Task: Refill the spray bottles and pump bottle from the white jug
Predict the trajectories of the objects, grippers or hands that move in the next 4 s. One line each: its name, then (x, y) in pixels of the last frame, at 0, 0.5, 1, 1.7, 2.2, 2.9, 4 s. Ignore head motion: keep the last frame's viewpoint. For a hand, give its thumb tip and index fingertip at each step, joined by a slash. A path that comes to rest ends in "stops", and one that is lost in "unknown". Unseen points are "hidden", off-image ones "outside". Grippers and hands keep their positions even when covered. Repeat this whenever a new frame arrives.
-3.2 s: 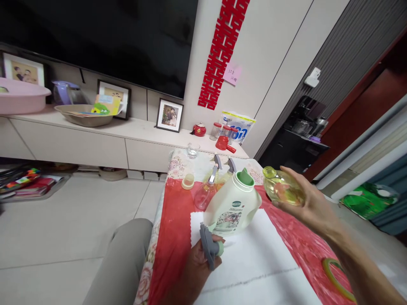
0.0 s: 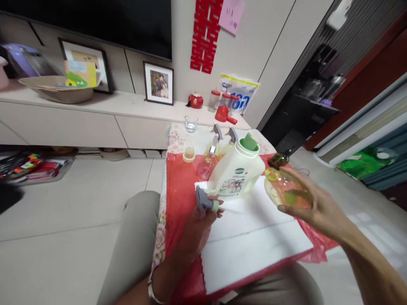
yellow translucent spray bottle: (287, 190) (262, 227) (246, 232) (244, 234) (240, 229) (239, 231) (236, 234)
gray trigger spray head: (205, 202) (199, 199) (207, 207) (208, 209) (202, 207) stops
left hand: (217, 211)/(215, 200) (210, 208)/(208, 196) (218, 219)/(216, 205) (221, 224)/(221, 212) (215, 217)/(213, 206) stops
right hand: (278, 201)/(281, 169) (264, 237)/(261, 208) (248, 244)/(245, 210) (254, 236)/(256, 206) (256, 240)/(252, 211) (255, 244)/(252, 210) (253, 238)/(249, 217)

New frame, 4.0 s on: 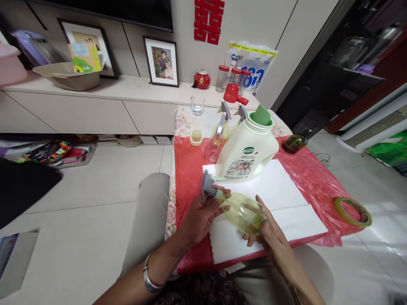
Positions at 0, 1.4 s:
right hand: (262, 218)/(258, 199) (271, 219)/(251, 202)

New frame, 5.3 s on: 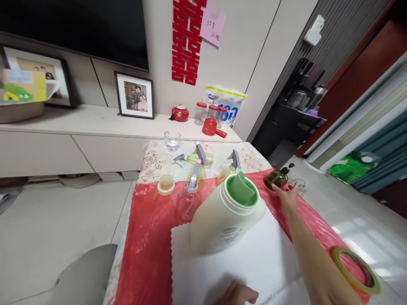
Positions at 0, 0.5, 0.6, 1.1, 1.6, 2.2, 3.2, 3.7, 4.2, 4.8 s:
dark green round pump bottle: (276, 180) (276, 182) (282, 183) (283, 280) outside outside (295, 190) (290, 184) (282, 178) (281, 168)
black pump head with tube: (287, 169) (289, 170) (296, 171) (315, 248) outside hidden outside outside outside outside
right hand: (284, 183)/(288, 183) (280, 177)/(284, 176) (280, 178)/(285, 176) (291, 301)/(287, 243) outside/(232, 297) outside/(250, 288) (288, 202)/(282, 152) (298, 187)/(264, 153) (284, 182)/(250, 163) (282, 172)/(245, 160)

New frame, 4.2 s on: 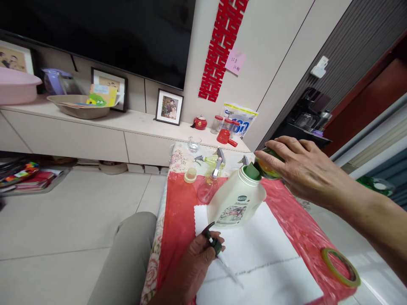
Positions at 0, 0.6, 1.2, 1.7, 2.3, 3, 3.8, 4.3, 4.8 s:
dark green round pump bottle: (272, 163) (271, 156) (271, 154) (273, 198) (276, 249) (240, 266) (235, 277) (233, 280) (230, 281)
black pump head with tube: (213, 240) (213, 241) (213, 241) (212, 240) (190, 220) (209, 235) (219, 244) (223, 250) (223, 252)
left hand: (216, 247)/(216, 236) (216, 247)/(217, 237) (215, 248)/(217, 237) (214, 247)/(216, 236) (192, 222)/(191, 213) (214, 244)/(209, 227) (222, 258)/(223, 239) (224, 265)/(224, 240) (232, 269)/(226, 243)

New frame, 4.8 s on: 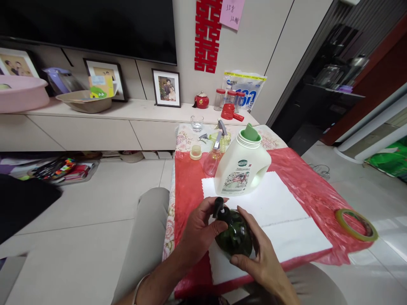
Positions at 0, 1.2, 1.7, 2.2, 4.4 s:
yellow translucent spray bottle: (214, 137) (214, 137) (214, 137) (214, 137) (223, 129)
gray trigger spray head: (204, 137) (204, 137) (204, 137) (204, 137) (209, 117)
dark green round pump bottle: (233, 234) (264, 157) stops
black pump head with tube: (220, 208) (270, 148) stops
left hand: (230, 222)/(226, 203) (216, 206)/(220, 196) (217, 206)/(222, 200) (216, 208)/(217, 189) (211, 119)/(208, 117)
right hand: (231, 255)/(238, 208) (262, 156)/(261, 153) (267, 167)/(270, 163) (266, 179)/(263, 170) unknown

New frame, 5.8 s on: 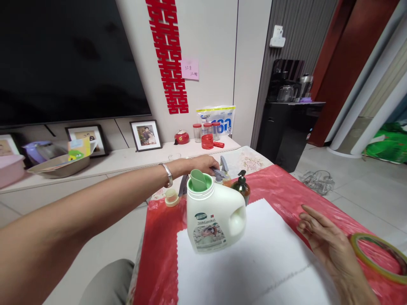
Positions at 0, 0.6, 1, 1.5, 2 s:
left hand: (211, 176)/(218, 176) (206, 166)/(215, 163) (158, 192)/(164, 180) (162, 276)/(175, 274) (166, 295)/outside
right hand: (310, 221)/(304, 208) (311, 223)/(306, 209) (313, 230)/(307, 214) (251, 285)/(232, 270) (235, 292)/outside

